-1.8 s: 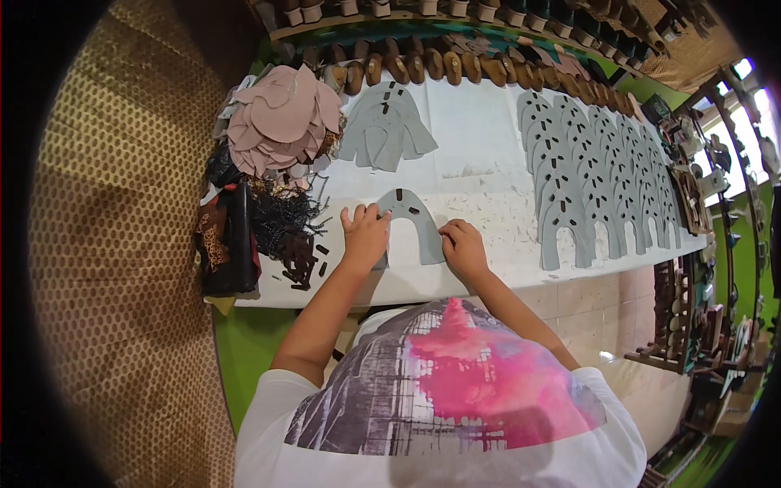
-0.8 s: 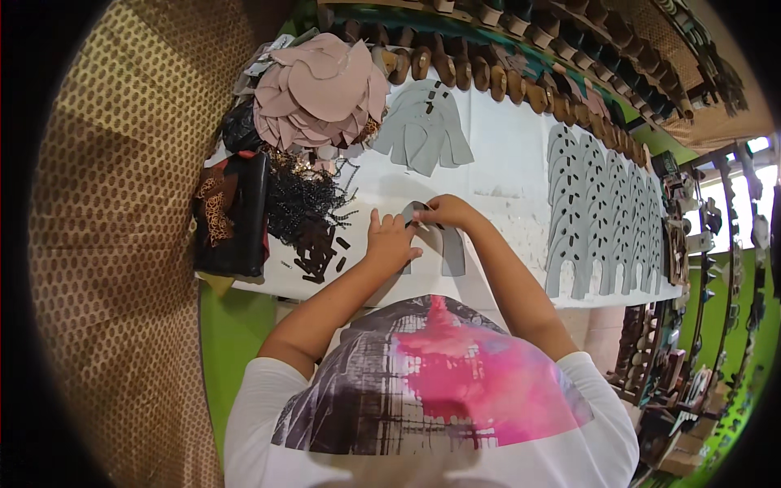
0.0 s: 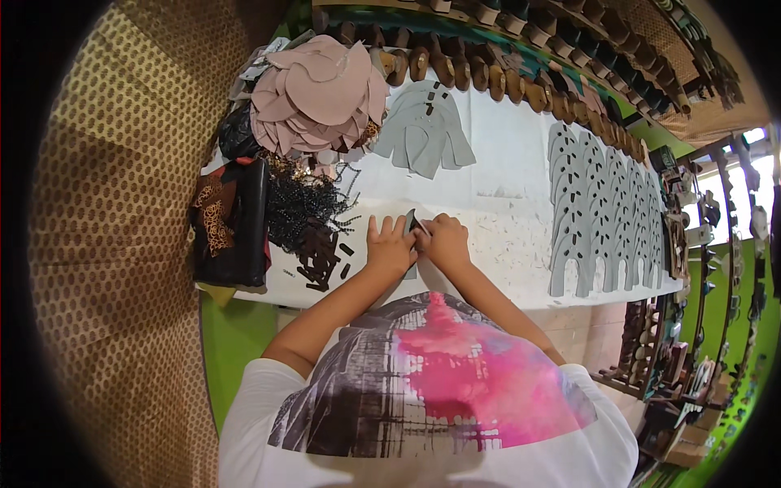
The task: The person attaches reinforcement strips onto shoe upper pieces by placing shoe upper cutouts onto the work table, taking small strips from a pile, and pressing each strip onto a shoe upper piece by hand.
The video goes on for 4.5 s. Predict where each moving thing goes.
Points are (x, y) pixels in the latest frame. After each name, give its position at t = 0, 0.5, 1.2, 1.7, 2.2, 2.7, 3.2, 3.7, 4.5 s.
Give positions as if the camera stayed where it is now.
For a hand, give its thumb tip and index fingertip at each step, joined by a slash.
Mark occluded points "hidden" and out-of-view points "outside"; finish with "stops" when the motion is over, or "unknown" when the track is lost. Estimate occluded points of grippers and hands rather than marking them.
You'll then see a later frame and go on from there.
grey U-shaped shoe upper piece: (414, 227) (414, 230) (417, 224) (416, 223) (419, 220) stops
left hand: (415, 255)/(413, 235) (416, 256)/(414, 229) (420, 252)/(415, 228) (419, 253)/(413, 229) (420, 252)/(418, 225) (421, 252)/(419, 222) stops
right hand: (419, 232)/(424, 227) (427, 218)/(426, 217) (427, 219)/(427, 219) (427, 216)/(429, 217) (432, 214)/(432, 214) (432, 210)/(437, 211) (420, 218)/(432, 221) (425, 200)/(431, 218) (431, 217)/(434, 215)

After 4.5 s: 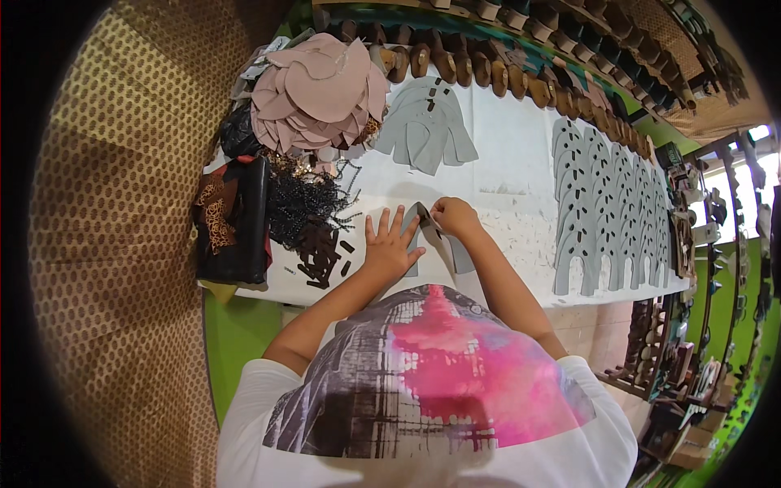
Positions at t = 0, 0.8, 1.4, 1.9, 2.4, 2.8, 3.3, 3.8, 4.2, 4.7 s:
left hand: (422, 249)/(416, 217) (422, 249)/(418, 217) (420, 250)/(413, 216) (419, 243)/(408, 209) (405, 221)/(405, 198) (413, 230)/(409, 205) (418, 211)/(410, 205) (423, 225)/(414, 212) (419, 219)/(415, 189) (428, 232)/(427, 205)
right hand: (434, 215)/(436, 213) (430, 190)/(441, 214) (428, 213)/(440, 199) (458, 218)/(461, 212) (459, 224)/(461, 214) (447, 234)/(452, 219) (444, 213)/(453, 209) (440, 222)/(444, 216) (450, 215)/(454, 197) (434, 227)/(439, 206)

